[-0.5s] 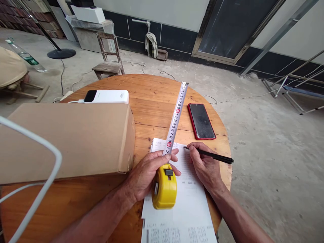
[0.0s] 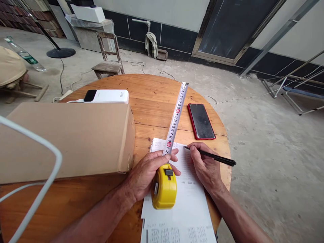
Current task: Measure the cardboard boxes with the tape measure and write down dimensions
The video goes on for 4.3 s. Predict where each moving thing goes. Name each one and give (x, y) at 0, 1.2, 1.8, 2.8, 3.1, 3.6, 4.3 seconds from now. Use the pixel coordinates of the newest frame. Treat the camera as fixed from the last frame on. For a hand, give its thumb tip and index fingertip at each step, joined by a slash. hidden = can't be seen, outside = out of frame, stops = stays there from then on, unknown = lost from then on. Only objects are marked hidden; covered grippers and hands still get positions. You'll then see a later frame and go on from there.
black pen: (211, 156) (209, 156) (209, 156) (217, 156) (212, 156) (210, 155) (219, 157)
right hand: (192, 148)/(188, 149) (191, 148)/(187, 149) (190, 148)/(187, 151) (196, 147)/(193, 149) (193, 147)/(190, 151) (191, 148)/(187, 151) (200, 144)/(196, 142)

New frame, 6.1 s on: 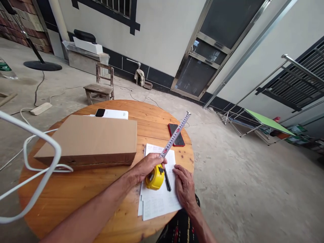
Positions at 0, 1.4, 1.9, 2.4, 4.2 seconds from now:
yellow tape measure: (155, 177) outside outside outside outside
brown cardboard box: (93, 140) (93, 140) (94, 149) (89, 154) (111, 143)
left hand: (166, 160)/(167, 164) (72, 222)/(86, 228) unknown
right hand: (179, 176)/(172, 171) (137, 151)/(141, 134) (95, 151)/(98, 117) (94, 152)/(96, 124) (114, 131)/(113, 124)

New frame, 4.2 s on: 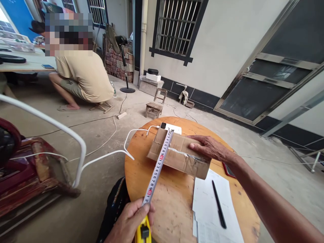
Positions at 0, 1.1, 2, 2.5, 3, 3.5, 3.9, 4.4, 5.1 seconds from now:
yellow tape measure: (143, 232) hidden (117, 164) (83, 224) (136, 229) (183, 233) (218, 236) (224, 202) (222, 199)
black pen: (219, 204) (219, 204) (219, 204) (219, 204) (219, 204) (218, 206) (283, 218) (256, 196) (248, 190)
brown cardboard box: (180, 153) (177, 156) (179, 157) (170, 157) (166, 147) stops
right hand: (191, 145)/(184, 139) (195, 145)/(186, 144) (193, 152)/(185, 146) (183, 174)/(180, 158) (200, 161)/(195, 153) (223, 208)/(219, 208) (268, 211)/(265, 209) (244, 187)/(239, 183) (232, 181)/(229, 180)

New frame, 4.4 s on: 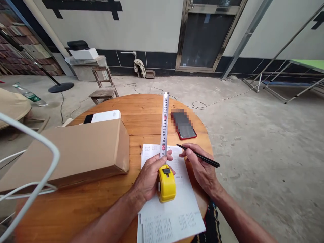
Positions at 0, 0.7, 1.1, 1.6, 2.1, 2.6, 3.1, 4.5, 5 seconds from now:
black pen: (199, 156) (194, 152) (192, 152) stops
right hand: (188, 151)/(184, 149) (180, 147)/(176, 148) (179, 147)/(175, 149) stops

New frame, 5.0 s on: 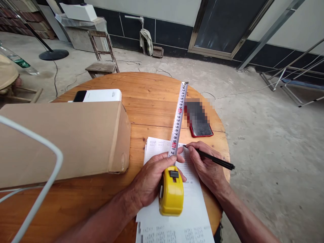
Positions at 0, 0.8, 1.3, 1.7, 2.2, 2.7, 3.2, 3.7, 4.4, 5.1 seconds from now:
black pen: (210, 157) (214, 158) (214, 159) (213, 158) (212, 158) (212, 157) (215, 158) (213, 157) (213, 157) (217, 157)

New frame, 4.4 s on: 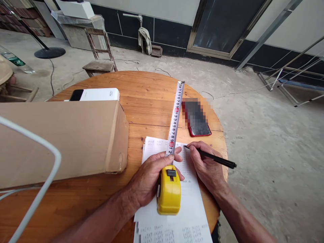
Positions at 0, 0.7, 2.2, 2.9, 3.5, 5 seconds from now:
black pen: (211, 157) (215, 156) (219, 156) (216, 155) stops
right hand: (192, 148)/(188, 149) (195, 147)/(190, 148) (199, 146)/(195, 148) (196, 146)/(192, 148) (196, 146)/(192, 148) (199, 144)/(195, 140)

